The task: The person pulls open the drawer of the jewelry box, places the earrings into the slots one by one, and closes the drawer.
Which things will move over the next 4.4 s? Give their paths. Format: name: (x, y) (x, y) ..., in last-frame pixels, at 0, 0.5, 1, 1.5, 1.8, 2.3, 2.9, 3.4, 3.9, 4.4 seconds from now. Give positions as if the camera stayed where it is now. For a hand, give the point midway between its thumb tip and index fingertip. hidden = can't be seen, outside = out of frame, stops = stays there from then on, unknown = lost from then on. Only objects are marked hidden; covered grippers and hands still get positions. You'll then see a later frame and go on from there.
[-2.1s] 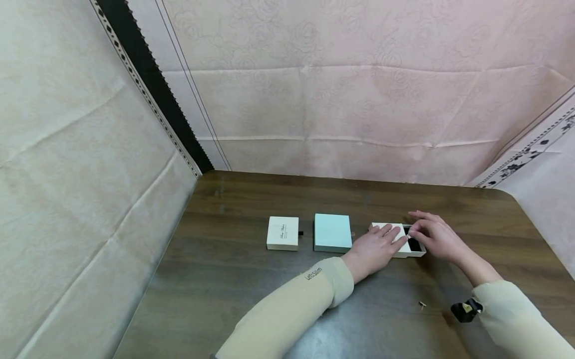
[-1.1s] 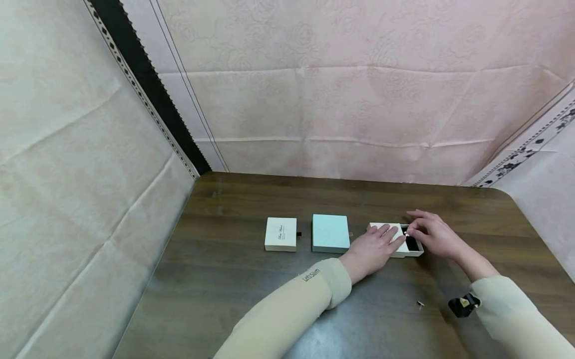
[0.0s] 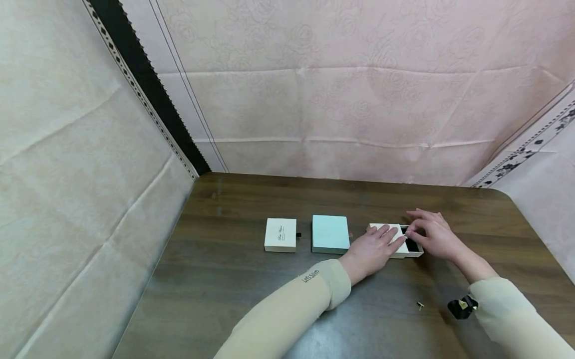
right hand: (406, 236) (407, 236) (415, 239) (424, 261) (425, 275) (421, 293) (416, 302) (421, 307) (424, 316) (425, 312)

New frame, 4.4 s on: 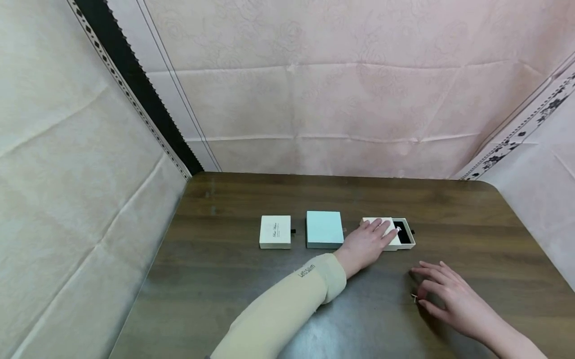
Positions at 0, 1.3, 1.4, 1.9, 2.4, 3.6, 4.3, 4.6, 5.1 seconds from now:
small stud earring: (414, 297) (421, 303) (421, 303) (421, 303) hidden hidden (407, 281) stops
right hand: (417, 302) (419, 301) (421, 304) (415, 302) (414, 299) (412, 282) (406, 279) (404, 275) (405, 279)

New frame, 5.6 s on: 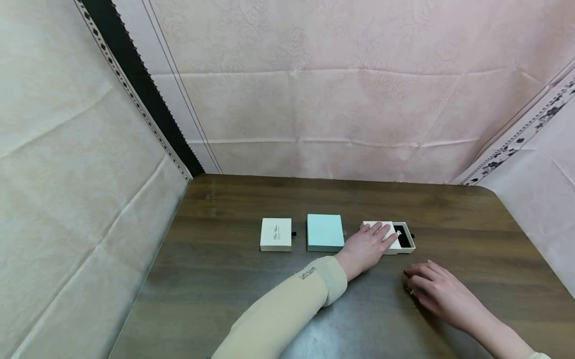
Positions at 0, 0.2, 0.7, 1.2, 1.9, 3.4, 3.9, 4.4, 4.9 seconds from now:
small stud earring: (411, 291) (411, 292) (408, 290) (409, 279) (415, 244) (403, 238) stops
right hand: (408, 289) (408, 291) (407, 291) (410, 281) (415, 247) (403, 238) stops

